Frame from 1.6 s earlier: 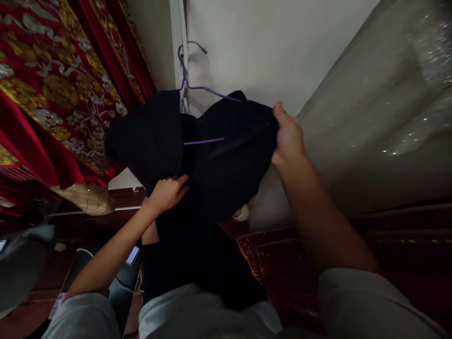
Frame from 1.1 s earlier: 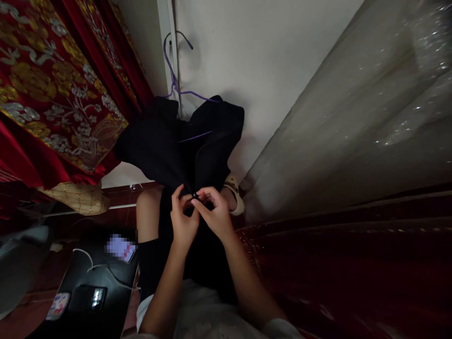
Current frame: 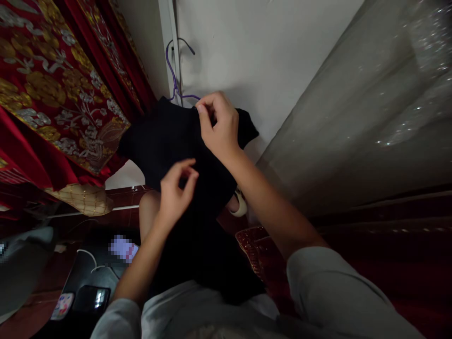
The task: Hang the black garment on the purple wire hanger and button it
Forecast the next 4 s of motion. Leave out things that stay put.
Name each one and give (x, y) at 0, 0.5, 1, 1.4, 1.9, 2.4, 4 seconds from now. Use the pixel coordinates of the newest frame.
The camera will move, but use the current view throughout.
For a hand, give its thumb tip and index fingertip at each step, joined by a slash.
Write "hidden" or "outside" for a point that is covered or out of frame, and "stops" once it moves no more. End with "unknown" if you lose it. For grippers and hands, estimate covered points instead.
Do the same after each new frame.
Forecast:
black garment: (187, 165) (196, 168) (201, 173) (198, 183) (196, 187) (188, 187) (192, 164)
left hand: (197, 171)/(197, 161) (154, 82)/(155, 93) (152, 165)/(148, 173) (180, 152)/(182, 152) (172, 182)/(165, 189) (144, 183)/(141, 188) (139, 119)/(141, 121)
right hand: (198, 105)/(194, 111) (190, 135)/(187, 138) (191, 170)/(189, 173) (173, 190)/(169, 174) (206, 137)/(195, 134) (206, 139)/(217, 146) (257, 102)/(237, 119)

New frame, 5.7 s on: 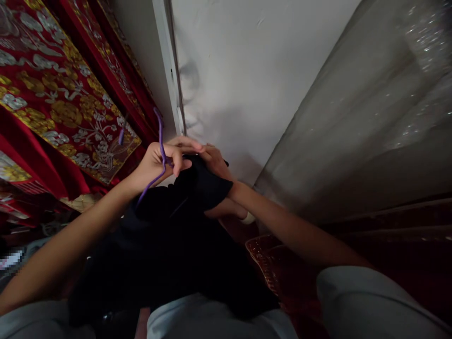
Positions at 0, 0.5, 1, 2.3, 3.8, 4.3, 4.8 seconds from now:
black garment: (173, 226) (188, 167) (178, 187) (194, 174) (192, 185) (203, 185) (198, 224)
purple wire hanger: (162, 172) (192, 97) (185, 123) stops
left hand: (194, 165)/(178, 170) (137, 171)/(148, 169) unknown
right hand: (193, 169)/(188, 148) (225, 129)/(234, 98) (191, 188)/(202, 173) (198, 206)/(196, 207) (208, 181)/(209, 185) (215, 190)/(216, 191) (188, 208)/(191, 190)

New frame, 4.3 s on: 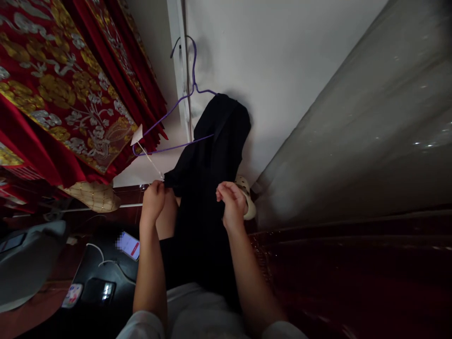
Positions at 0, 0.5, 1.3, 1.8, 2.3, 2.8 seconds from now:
black garment: (205, 179) (198, 219) (210, 189) (212, 177) (199, 187) (200, 184)
purple wire hanger: (192, 109) (192, 109) (192, 109) (192, 109) (192, 109) (207, 107)
left hand: (163, 184)/(167, 187) (177, 185)/(181, 188) (186, 194)/(191, 174) (166, 198)/(168, 197) (154, 167)/(145, 177) (157, 120)/(166, 114)
right hand: (218, 184)/(219, 186) (188, 202)/(193, 184) (229, 122)/(226, 139) (228, 103)/(223, 117) (224, 132)/(234, 144) (235, 155)/(236, 128)

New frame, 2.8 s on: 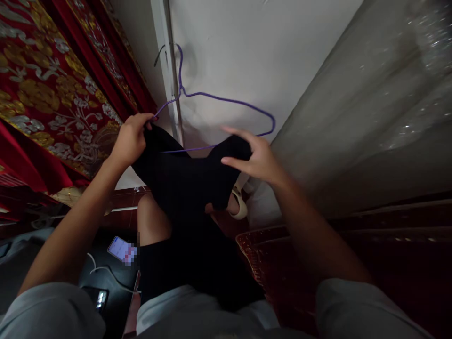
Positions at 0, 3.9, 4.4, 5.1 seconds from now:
black garment: (189, 186) (174, 154) (190, 172) (177, 171)
purple wire hanger: (192, 113) (159, 70) (170, 112) (163, 114)
left hand: (146, 125)/(155, 119) (150, 170)/(141, 160) (162, 173)/(158, 191) (163, 195)/(158, 213)
right hand: (222, 158)/(222, 132) (250, 88)/(222, 108) (249, 128)/(252, 124) (188, 214)/(190, 226)

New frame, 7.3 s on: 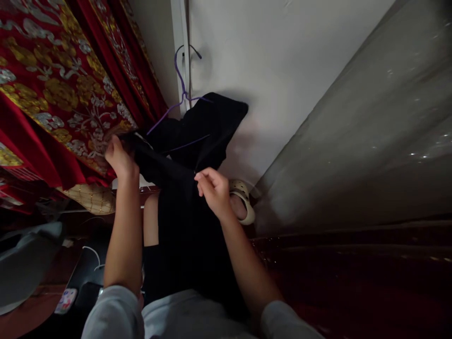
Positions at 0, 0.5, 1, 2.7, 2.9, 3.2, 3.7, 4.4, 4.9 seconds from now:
black garment: (191, 179) (209, 182) (204, 214) (205, 172) (197, 174) (200, 168) (198, 155) (172, 245) (194, 158)
purple wire hanger: (186, 111) (186, 111) (186, 111) (183, 105) (179, 109) (177, 103) (164, 88) (159, 174) (207, 82)
left hand: (117, 134)/(128, 142) (162, 166)/(163, 171) (192, 199)/(197, 198) (156, 125)/(162, 119) (141, 130)/(143, 132) (153, 116)/(153, 117) (152, 102)/(153, 102) (202, 159)/(204, 173) (134, 134)/(147, 121)
right hand: (196, 174)/(196, 181) (213, 187)/(221, 178) (203, 184)/(189, 183) unknown

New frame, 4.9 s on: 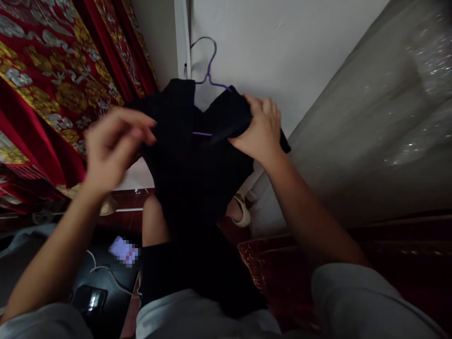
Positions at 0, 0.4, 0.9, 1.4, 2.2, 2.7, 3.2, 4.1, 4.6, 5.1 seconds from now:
black garment: (194, 160) (190, 176) (200, 174) (194, 170) (190, 171) (199, 173) (192, 179) (201, 218) (202, 191) (196, 189)
purple wire hanger: (208, 90) (197, 112) stops
left hand: (143, 135)/(155, 123) (184, 175)/(183, 161) (204, 202)/(193, 190) (204, 202)/(197, 190) (206, 197)/(209, 193) (205, 126)/(201, 132) (180, 106)/(176, 115) (200, 188)/(202, 186) (190, 190)/(190, 181) (174, 217)/(178, 210)
right hand: (226, 135)/(242, 97) (226, 152)/(234, 111) (208, 201)/(209, 202) (203, 201)/(203, 198) (204, 122)/(207, 128) (202, 132)/(206, 138) (196, 157)/(196, 157) (196, 207)/(195, 202) (195, 154)/(186, 152) (200, 128)/(200, 136)

